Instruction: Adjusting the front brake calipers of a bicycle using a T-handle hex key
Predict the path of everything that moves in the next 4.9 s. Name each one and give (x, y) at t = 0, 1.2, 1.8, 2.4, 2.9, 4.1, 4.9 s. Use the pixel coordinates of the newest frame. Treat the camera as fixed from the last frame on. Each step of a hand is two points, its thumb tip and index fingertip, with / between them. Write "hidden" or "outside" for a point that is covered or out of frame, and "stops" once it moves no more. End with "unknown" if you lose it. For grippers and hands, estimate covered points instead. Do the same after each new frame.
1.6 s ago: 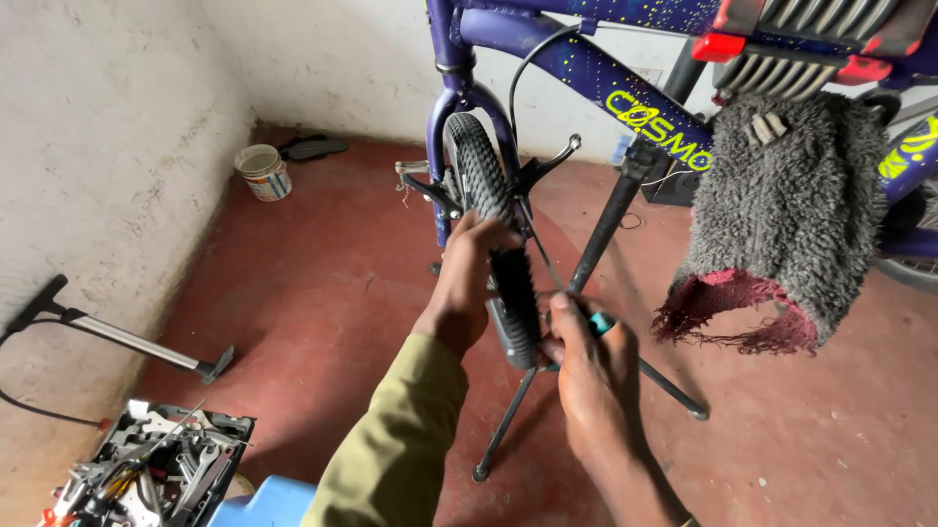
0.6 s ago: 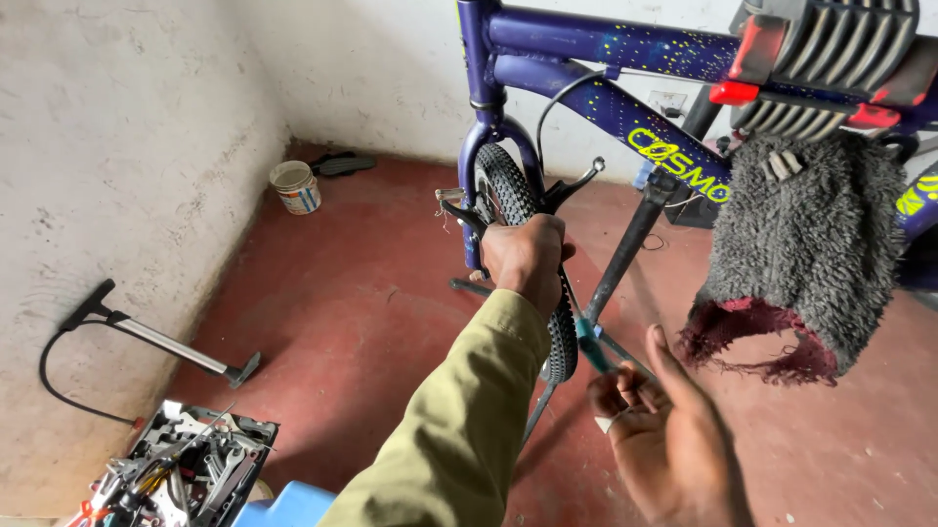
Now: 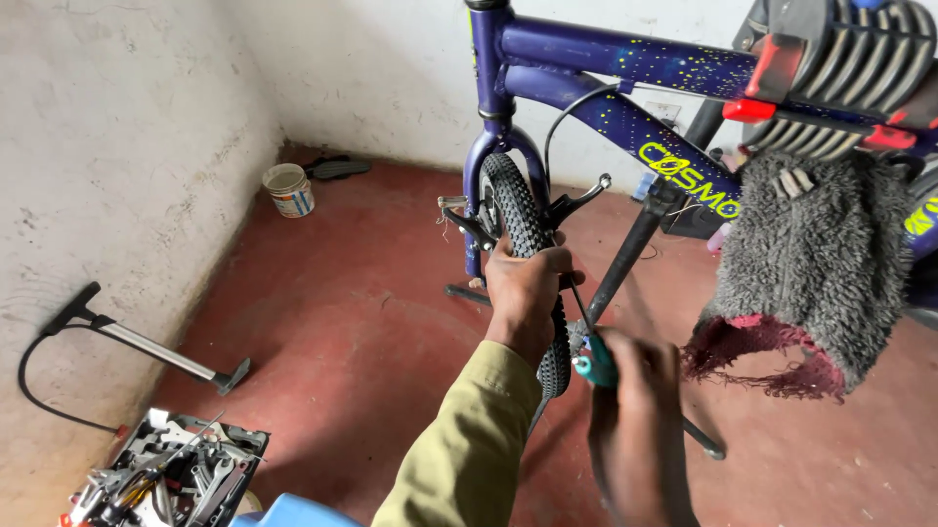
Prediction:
teal T-handle hex key: (592, 340) (584, 354) (582, 353) (574, 358) (556, 349) (582, 341) (579, 352)
left hand: (564, 262)/(554, 238) (554, 260)/(540, 236) (551, 262)/(543, 240) (545, 262)/(537, 235) stops
right hand: (607, 380)/(590, 332) (575, 366)/(574, 378) (579, 374)/(562, 377) (610, 389)/(557, 401) (543, 382)/(557, 394) (612, 350)/(576, 352) (566, 381)/(585, 387)

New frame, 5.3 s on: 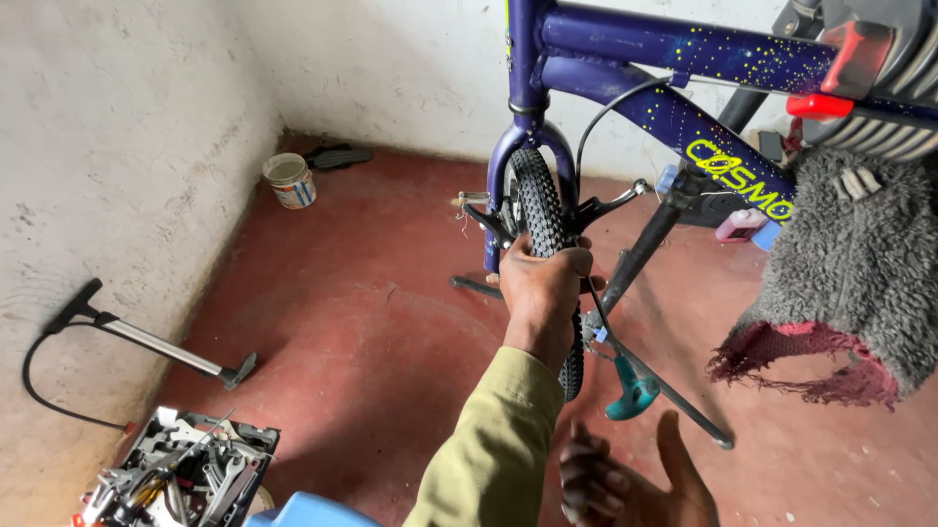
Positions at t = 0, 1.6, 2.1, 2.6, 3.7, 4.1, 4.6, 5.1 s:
left hand: (582, 269)/(575, 244) (593, 259)/(576, 250) (590, 259)/(565, 250) (592, 258)/(567, 256) (597, 251)/(557, 245) (597, 260)/(564, 251) (591, 273)/(574, 272) (603, 280)/(580, 280)
right hand: (678, 409)/(586, 428) (631, 386)/(637, 362) (634, 402)/(565, 410) (655, 424)/(610, 434) (658, 390)/(648, 369) (661, 391)/(605, 402) (643, 384)/(645, 348) (671, 385)/(596, 374)

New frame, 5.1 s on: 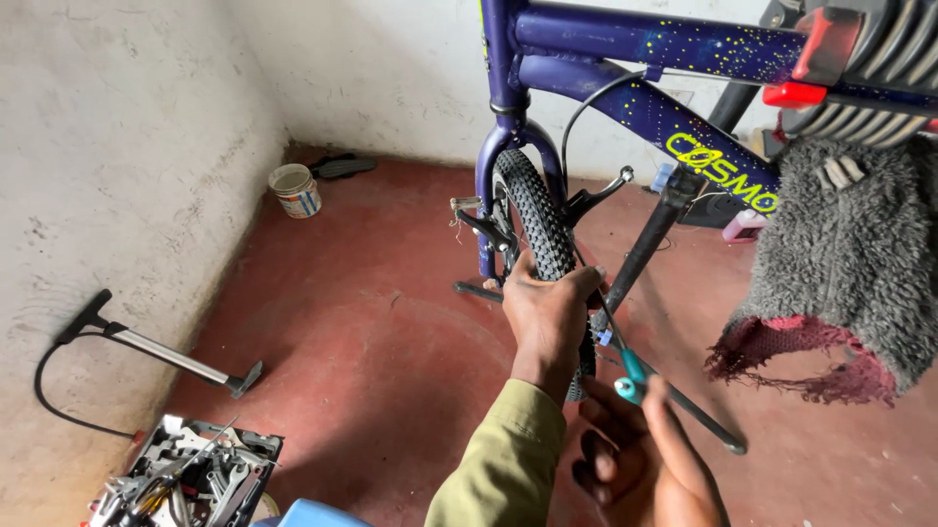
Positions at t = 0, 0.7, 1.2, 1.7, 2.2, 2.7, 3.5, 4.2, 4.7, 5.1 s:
teal T-handle hex key: (626, 354) (643, 344) (639, 347) (631, 348) (626, 345) (633, 345) (649, 337) (648, 336) (629, 340) (614, 360)
left hand: (596, 275)/(573, 276) (604, 263)/(573, 259) (607, 261)/(578, 261) (608, 260)/(580, 262) (609, 260)/(580, 261) (610, 260)/(576, 265) (577, 319)/(558, 342) (650, 346)/(662, 336) (605, 363)/(613, 362) (603, 400)/(603, 400)
right hand: (668, 382)/(593, 372) (696, 372)/(614, 386) (664, 395)/(678, 343) (677, 397)/(652, 356) (674, 371)/(614, 374) (670, 391)/(640, 352) (667, 350)/(629, 359) (646, 364)/(663, 347) (634, 375)/(641, 354) (630, 394)/(625, 344)

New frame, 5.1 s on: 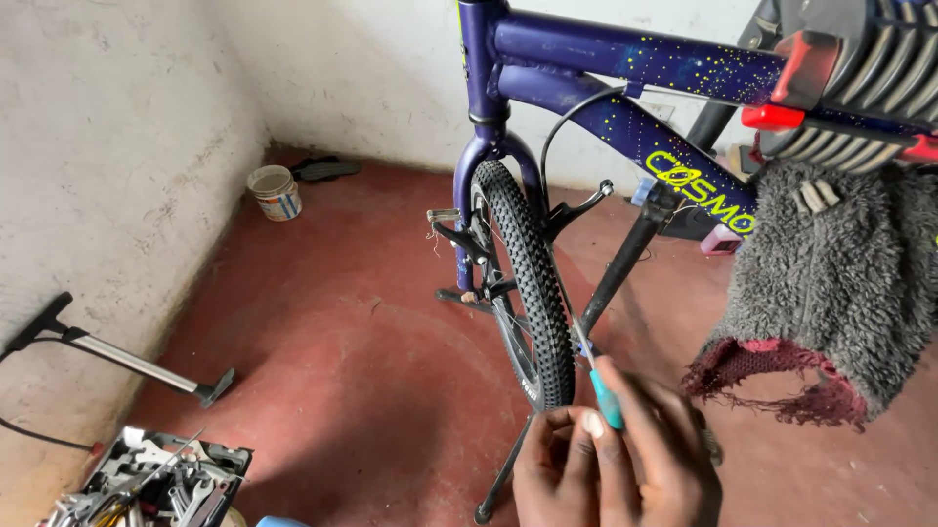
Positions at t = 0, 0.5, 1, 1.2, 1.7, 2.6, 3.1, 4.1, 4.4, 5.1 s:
teal T-handle hex key: (595, 375) (594, 370) (574, 359) (571, 374) (543, 382) (502, 372) (494, 397) (435, 394) (442, 384) (478, 396)
left hand: (582, 414)/(582, 414) (614, 398)/(612, 367) (544, 390)/(556, 384) (539, 390)/(539, 393) (544, 426)/(541, 436) (501, 401)/(507, 367) (499, 430)/(471, 416) (442, 448)/(424, 398) (433, 409)/(433, 382) (468, 457)/(414, 416)
right hand: (611, 415)/(607, 361) (658, 397)/(665, 331) (582, 405)/(568, 361) (573, 410)/(583, 365) (527, 442)/(545, 363) (573, 400)/(556, 351) (529, 268)/(525, 259) (511, 264)/(510, 259) (514, 263)/(514, 251) (525, 264)/(520, 257)

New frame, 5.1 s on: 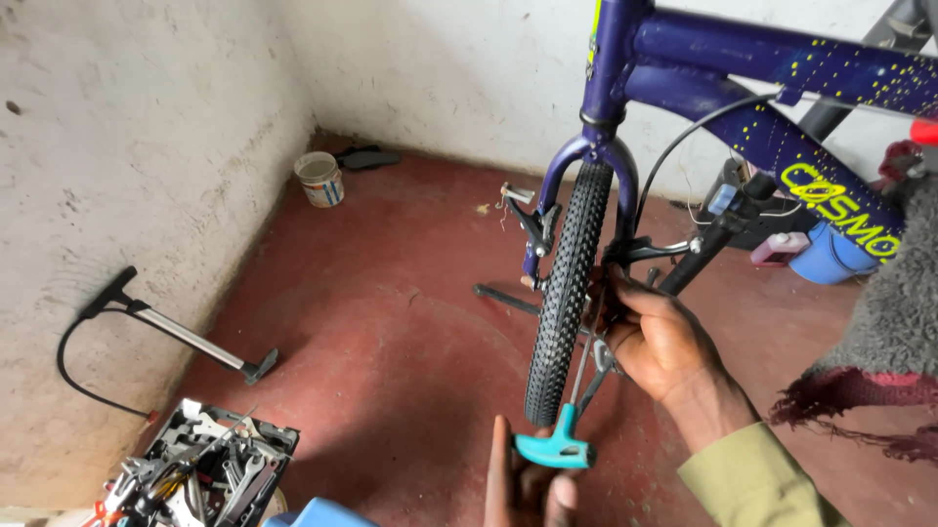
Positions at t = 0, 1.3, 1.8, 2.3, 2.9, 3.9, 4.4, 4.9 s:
teal T-handle hex key: (569, 408) (606, 412) (618, 408) (621, 424) (605, 408) (539, 411) (572, 410) (567, 407)
left hand: (563, 471)/(497, 423) (577, 426)/(604, 419) (639, 454)/(606, 423) (659, 466)/(587, 414) (582, 439)/(592, 434) (538, 428)/(539, 425) (561, 416)/(571, 418) (557, 416)/(575, 407)

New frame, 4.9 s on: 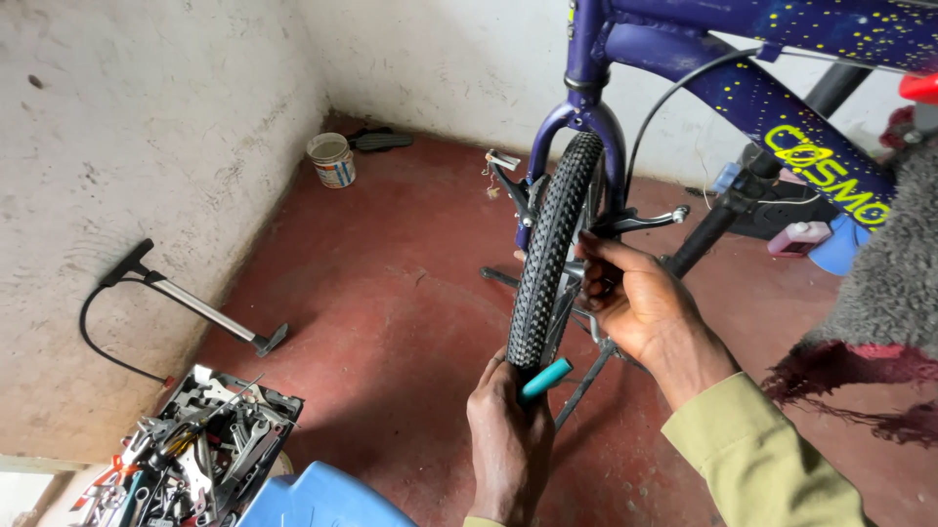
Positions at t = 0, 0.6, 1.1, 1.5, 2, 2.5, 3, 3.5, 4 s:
teal T-handle hex key: (541, 379) (558, 393) (582, 320) (584, 302) (584, 329) (385, 472) outside outside outside
black V-brake arm with silver bolt: (642, 222) (642, 222) (658, 215) (654, 214) (704, 246) (532, 359) outside outside outside
bicycle front wheel with knobby tire: (554, 259) (564, 260) (572, 250) (573, 242) (571, 249) (567, 218) (567, 218) hidden hidden
left hand: (530, 388)/(549, 380) (567, 364)/(532, 328) (578, 297)/(558, 248) (577, 297)/(546, 228) (558, 321)/(540, 253) (382, 485)/(385, 429) outside outside outside
right hand: (584, 242)/(587, 242) (593, 313)/(567, 308) (596, 227)/(597, 261) (608, 220)/(598, 237) (642, 238)/(614, 247) (481, 361)/(466, 368) outside outside outside

